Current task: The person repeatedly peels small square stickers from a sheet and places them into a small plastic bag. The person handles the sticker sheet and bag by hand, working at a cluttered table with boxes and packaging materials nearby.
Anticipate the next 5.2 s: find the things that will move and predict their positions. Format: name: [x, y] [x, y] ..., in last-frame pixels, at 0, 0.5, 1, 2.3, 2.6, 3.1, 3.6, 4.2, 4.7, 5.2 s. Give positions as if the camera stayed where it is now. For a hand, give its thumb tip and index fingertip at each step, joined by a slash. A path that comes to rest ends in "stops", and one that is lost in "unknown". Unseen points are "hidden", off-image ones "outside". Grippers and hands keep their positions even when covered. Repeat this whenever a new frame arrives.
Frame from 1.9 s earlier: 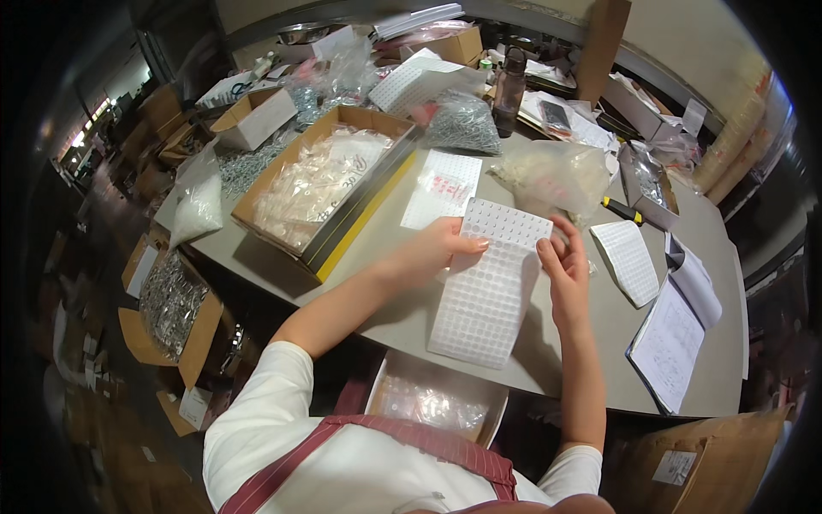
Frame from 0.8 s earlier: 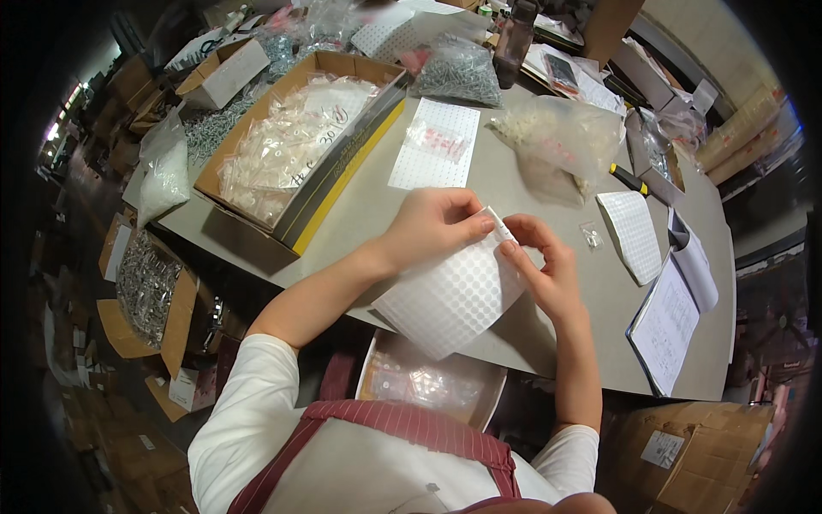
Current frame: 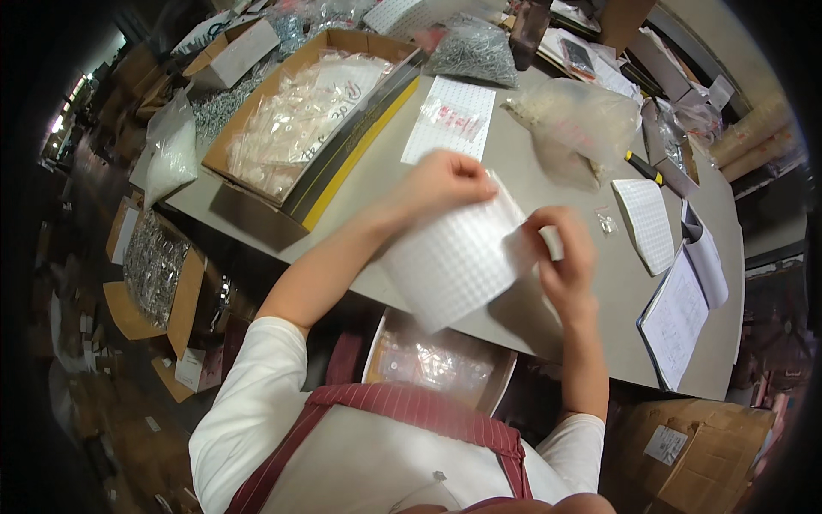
white sticker sheet: [456, 251] [438, 157] [456, 188] [479, 248] [471, 259] [457, 256] [467, 162] [459, 161] [476, 195] [469, 225]
small clear zip bag: hidden [484, 209] [508, 250] hidden hidden hidden hidden hidden [523, 266] [523, 266]
small clear zip bag: hidden hidden hidden hidden hidden hidden [502, 217] [498, 211] [523, 246] [523, 246]
left hand: [491, 194]/[488, 196] [432, 96]/[447, 103] [450, 112]/[466, 118] [488, 178]/[491, 181] [498, 203]/[500, 199] [498, 193]/[496, 197] [435, 105]/[445, 106] [423, 95]/[438, 98] [462, 136]/[469, 134] [489, 167]/[488, 167]
right hand: [531, 229]/[536, 221] [506, 248]/[506, 243] [544, 262]/[544, 264] [546, 248]/[551, 238] [531, 233]/[535, 221] [524, 225]/[526, 215] [522, 237]/[523, 236] [510, 233]/[513, 225] [552, 209]/[558, 205] [524, 206]/[530, 194]

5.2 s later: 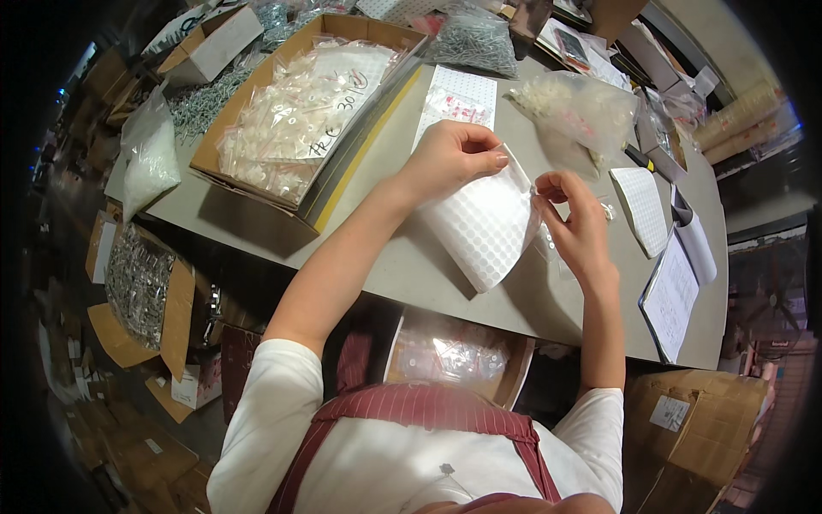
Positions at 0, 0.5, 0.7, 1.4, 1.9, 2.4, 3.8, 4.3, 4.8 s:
white sticker sheet: [485, 218] [485, 221] [485, 222] [472, 211] [467, 148] [470, 146] [489, 176] [500, 207] [491, 213]
small clear zip bag: hidden hidden hidden hidden [520, 207] [515, 223] [611, 289] stops
left hand: [507, 161]/[502, 161] [506, 165]/[505, 164] [507, 169]/[505, 168] [487, 140]/[487, 141] [431, 82]/[444, 84] [431, 81]/[444, 84] [464, 105]/[470, 109] [504, 155]/[503, 158] [504, 177]/[504, 167]
right hand: [538, 199]/[544, 187] [537, 202]/[539, 195] [536, 206]/[539, 197] [563, 192]/[564, 191] [528, 217]/[529, 221] [525, 227]/[536, 227] [581, 218]/[582, 213] [553, 207]/[551, 194] [542, 209]/[547, 198]

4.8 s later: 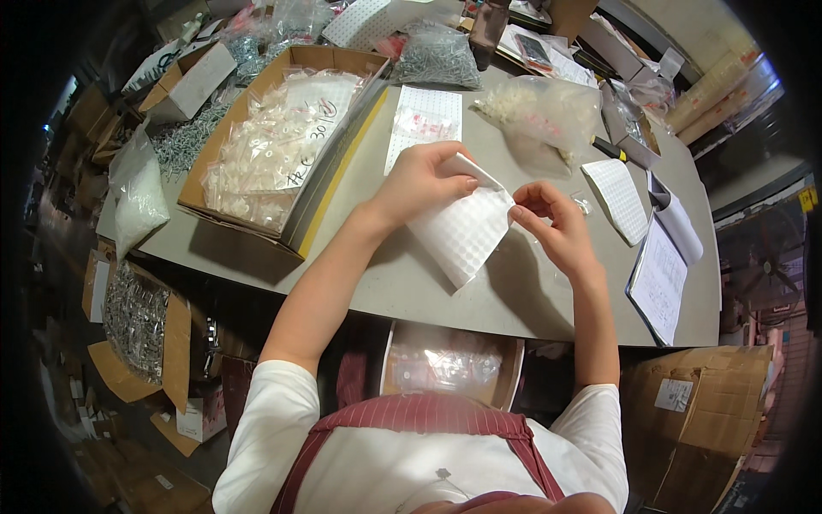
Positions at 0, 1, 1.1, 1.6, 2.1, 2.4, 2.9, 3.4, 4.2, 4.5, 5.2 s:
white sticker sheet: [465, 222] [436, 168] [437, 174] [448, 178] [456, 214] [456, 219] [456, 220] [456, 219] [458, 215] [447, 183] [448, 178]
small clear zip bag: hidden [491, 213] [492, 213] [536, 248] [537, 253] [537, 253] [537, 253] [537, 253] [537, 253] hidden hidden
small clear zip bag: hidden hidden hidden hidden hidden hidden hidden hidden hidden [503, 208] [525, 227]
left hand: [473, 186]/[473, 177] [414, 118]/[417, 107] [417, 118]/[421, 109] [431, 131]/[437, 121] [466, 167]/[465, 158] [471, 176]/[470, 167] [468, 173]/[467, 165] [467, 176]/[466, 167] [460, 169]/[461, 161] [438, 135]/[438, 129] [437, 130]/[436, 123]
right hand: [515, 212]/[519, 201] [499, 232]/[503, 230] [495, 230]/[500, 224] [536, 241]/[551, 236] [517, 197]/[519, 183] [513, 199]/[521, 192] [513, 202]/[519, 191] [514, 204]/[516, 193] [533, 188]/[525, 190] [518, 217]/[518, 214] [525, 228]/[528, 214]

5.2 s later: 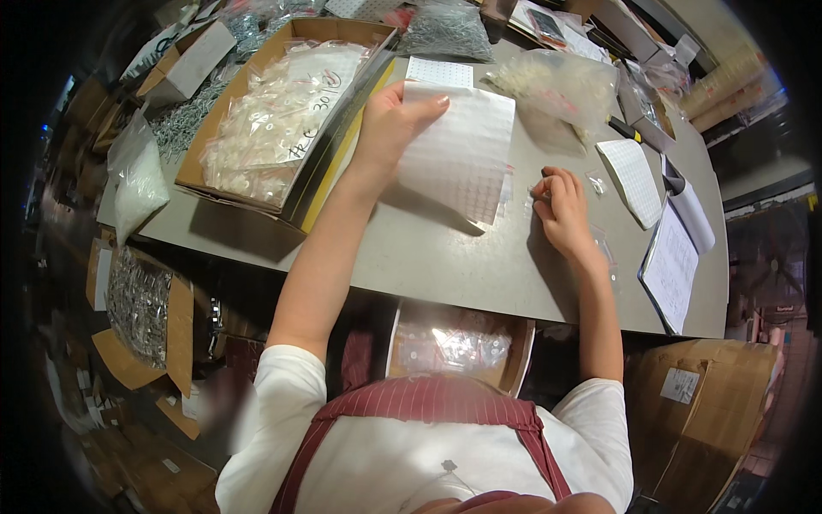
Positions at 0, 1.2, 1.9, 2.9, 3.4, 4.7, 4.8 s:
white sticker sheet: [459, 150] [448, 130] [475, 168] [494, 214] [500, 207] [495, 215] [489, 212]
left hand: [447, 99]/[445, 93] [416, 83]/[421, 75] [461, 119]/[467, 107] [495, 185]/[505, 157] [506, 190]/[512, 180] [502, 177]/[506, 171] [493, 169]/[495, 166]
right hand: [536, 205]/[540, 190] [524, 301]/[477, 301] [505, 256]/[495, 270] [526, 188]/[512, 165] [522, 188]/[534, 149] [523, 189]/[514, 181] [519, 189]/[510, 181]

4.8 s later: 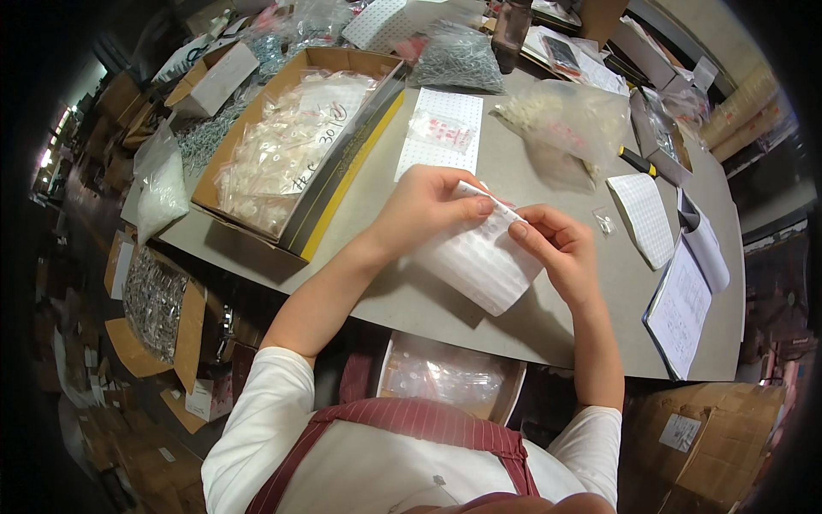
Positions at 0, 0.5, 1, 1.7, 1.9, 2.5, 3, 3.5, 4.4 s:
white sticker sheet: [482, 252] [479, 238] [471, 240] [463, 253] [462, 251] [456, 249] [440, 250] [426, 190] [452, 195]
small clear zip bag: hidden hidden hidden hidden hidden hidden hidden [488, 231] [542, 239]
left hand: [486, 209]/[490, 206] [477, 194]/[478, 192] [475, 193]/[474, 190] [480, 204]/[476, 201] [476, 200]/[472, 198] [473, 193]/[472, 191] [463, 184]/[464, 180] [412, 122]/[431, 122] [436, 134]/[447, 138]
right hand: [514, 230]/[507, 220] [523, 222]/[521, 216] [517, 218]/[517, 213] [516, 229]/[517, 217] [515, 224]/[517, 215] [511, 241]/[507, 221] [526, 220]/[528, 216] [481, 209]/[483, 207] [561, 254]/[565, 250]

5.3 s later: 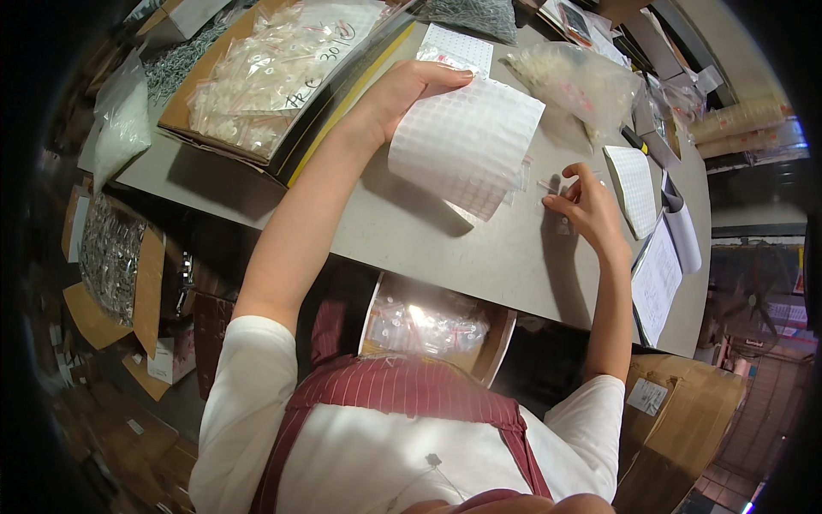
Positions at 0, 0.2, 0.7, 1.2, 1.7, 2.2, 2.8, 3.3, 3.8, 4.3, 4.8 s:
white sticker sheet: [466, 141] [474, 143] [482, 186] [477, 190] [476, 194] [475, 196] [475, 207] [471, 204] [464, 128] [467, 117] [463, 97]
small clear zip bag: [555, 198] [566, 221] [499, 299] stops
small clear zip bag: hidden hidden hidden hidden hidden hidden hidden hidden [525, 173] [548, 206] [542, 201]
left hand: [468, 76]/[476, 81] [473, 79]/[484, 84] [503, 137]/[507, 136] [503, 141]/[502, 141] [502, 148]/[501, 147] [502, 150]/[503, 150] [504, 165]/[505, 159] [498, 157]/[495, 152] [450, 59]/[454, 62] [451, 55]/[456, 58] [435, 41]/[444, 45]
right hand: [557, 200]/[563, 184] [562, 229]/[561, 199] [565, 197]/[557, 186] [542, 197]/[547, 187] [546, 205]/[548, 196] [545, 206]/[547, 199] [522, 185]/[526, 173] [525, 185]/[528, 177] [533, 195]/[534, 189] [551, 213]/[551, 210] [527, 173]/[530, 164]

